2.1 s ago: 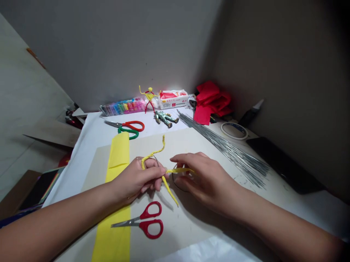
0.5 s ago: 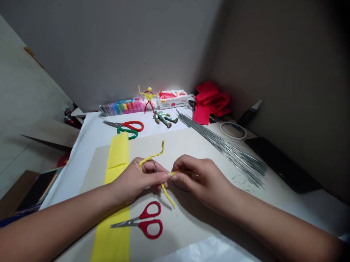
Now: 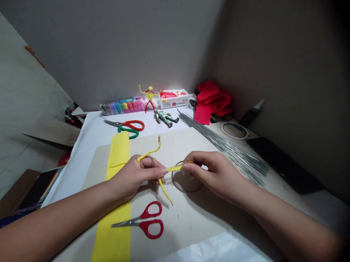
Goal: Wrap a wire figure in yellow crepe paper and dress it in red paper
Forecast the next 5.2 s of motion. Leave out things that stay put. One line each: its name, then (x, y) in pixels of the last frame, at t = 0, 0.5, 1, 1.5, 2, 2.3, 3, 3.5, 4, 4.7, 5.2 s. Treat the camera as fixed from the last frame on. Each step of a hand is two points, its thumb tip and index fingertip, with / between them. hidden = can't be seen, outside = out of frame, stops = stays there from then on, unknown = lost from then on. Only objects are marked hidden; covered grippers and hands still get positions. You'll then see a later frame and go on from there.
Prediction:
right hand: (183, 166)/(186, 174) (181, 170)/(179, 168) (181, 164)/(185, 175) (186, 184)/(176, 180) (186, 175)/(174, 175) (181, 171)/(183, 173) (181, 178)/(168, 173) (186, 175)/(177, 172) (177, 164)/(179, 170) (181, 162)/(182, 160) (189, 163)/(193, 167)

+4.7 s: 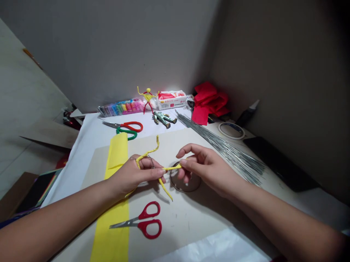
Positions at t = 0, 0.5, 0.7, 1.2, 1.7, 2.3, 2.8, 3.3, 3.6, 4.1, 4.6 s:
wire figure wrapped in yellow paper: (153, 164) (151, 162) (151, 162) (149, 161) (149, 162) (151, 164) (138, 210) (141, 211) (139, 210) (136, 203) (140, 189)
thin white tape roll: (184, 177) (184, 177) (184, 177) (184, 177) (184, 177) (184, 177) (184, 177) (184, 177) (184, 177) (183, 177) (177, 158)
left hand: (165, 171)/(163, 174) (164, 166)/(159, 171) (160, 168)/(159, 172) (160, 164)/(158, 168) (159, 167)/(158, 169) (126, 210)/(160, 205) (168, 182)/(170, 185) (172, 192)/(170, 198) (169, 190)/(167, 197) (159, 184)/(162, 190) (154, 164)/(158, 168)
right hand: (179, 162)/(179, 160) (186, 163)/(190, 166) (186, 163)/(184, 165) (184, 163)/(179, 161) (179, 159)/(182, 168) (185, 156)/(190, 167) (167, 184)/(175, 194) (167, 180)/(174, 190) (167, 180)/(173, 192) (185, 195)/(188, 192) (183, 172)/(182, 176)

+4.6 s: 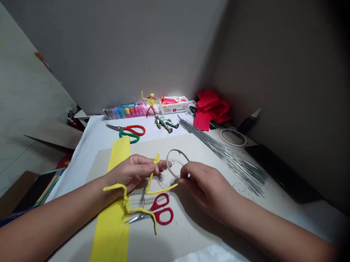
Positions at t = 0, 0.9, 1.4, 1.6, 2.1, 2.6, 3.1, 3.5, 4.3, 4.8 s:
wire figure wrapped in yellow paper: (142, 194) (147, 223) (147, 222) (146, 223) (148, 225) (147, 214) (152, 212) (159, 200) (160, 222) (163, 227)
thin white tape roll: (179, 164) (177, 185) (171, 190) (172, 186) (173, 194) (168, 189) (174, 186) (196, 174) (199, 175) (199, 175)
left hand: (156, 169)/(160, 173) (173, 202)/(179, 208) (171, 195)/(175, 202) (173, 197)/(175, 207) (175, 202)/(177, 211) (172, 185)/(173, 196) (168, 181)/(173, 184) (164, 168)/(168, 171) (174, 180)/(168, 195) (178, 199)/(174, 207)
right hand: (184, 178)/(183, 182) (186, 176)/(180, 172) (182, 178)/(174, 176) (183, 181)/(173, 166) (184, 185)/(179, 186) (177, 172)/(181, 178) (182, 175)/(180, 159) (200, 160)/(191, 149) (166, 204)/(149, 188) (168, 195)/(163, 198)

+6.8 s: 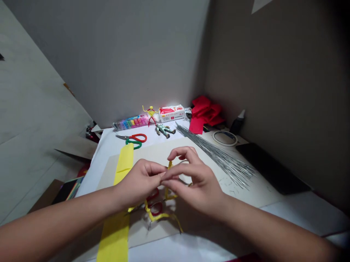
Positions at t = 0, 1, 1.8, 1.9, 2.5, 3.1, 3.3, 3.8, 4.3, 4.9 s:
wire figure wrapped in yellow paper: (159, 202) (160, 207) (158, 215) (158, 215) (158, 217) (156, 217) (156, 216) stops
left hand: (175, 175)/(170, 189) (172, 194)/(171, 199) (171, 196)/(174, 204) (171, 197)/(175, 204) (169, 197)/(175, 205) (169, 194)/(175, 204) (168, 194)/(175, 204) (168, 195)/(174, 205) (168, 195)/(175, 202) (167, 187)/(169, 196)
right hand: (170, 179)/(165, 182) (167, 169)/(171, 161) (166, 178)/(165, 163) (168, 180)/(165, 163) (169, 180)/(166, 162) (172, 177)/(168, 181) stops

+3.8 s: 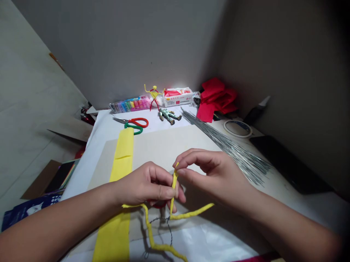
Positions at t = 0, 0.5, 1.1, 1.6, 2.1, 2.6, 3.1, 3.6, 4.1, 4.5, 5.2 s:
wire figure wrapped in yellow paper: (165, 218) (164, 217) (163, 214) (163, 216) (161, 213) (161, 213) (167, 216) (166, 209) stops
left hand: (180, 193)/(184, 202) (178, 192)/(185, 199) (177, 182)/(177, 191) (176, 176)/(174, 188) (172, 175)/(174, 184) (172, 174)/(176, 184) (177, 183)/(183, 193) (183, 182)/(185, 189) (180, 184)/(177, 192) (179, 183)/(178, 192) (178, 185)/(175, 195)
right hand: (182, 172)/(179, 174) (182, 172)/(178, 175) (182, 172)/(177, 177) (181, 173)/(173, 176) (181, 175)/(167, 173) (183, 174)/(167, 160) (176, 176)/(171, 161) (176, 166)/(176, 158) (180, 173)/(176, 178) (179, 174)/(176, 181) (179, 177)/(174, 182)

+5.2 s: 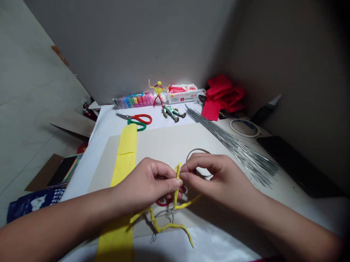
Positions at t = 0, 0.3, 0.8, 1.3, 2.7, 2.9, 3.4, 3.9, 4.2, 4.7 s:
wire figure wrapped in yellow paper: (170, 209) (170, 209) (169, 209) (169, 211) (169, 212) (169, 213) (169, 216) (169, 217) (166, 213) (168, 209)
right hand: (186, 176)/(181, 181) (185, 176)/(182, 183) (186, 177)/(181, 182) (187, 176)/(181, 181) (190, 171)/(185, 174) (188, 175)/(182, 174) (186, 178)/(180, 172) (188, 173)/(179, 171) (186, 174)/(184, 180) (185, 175)/(181, 178)

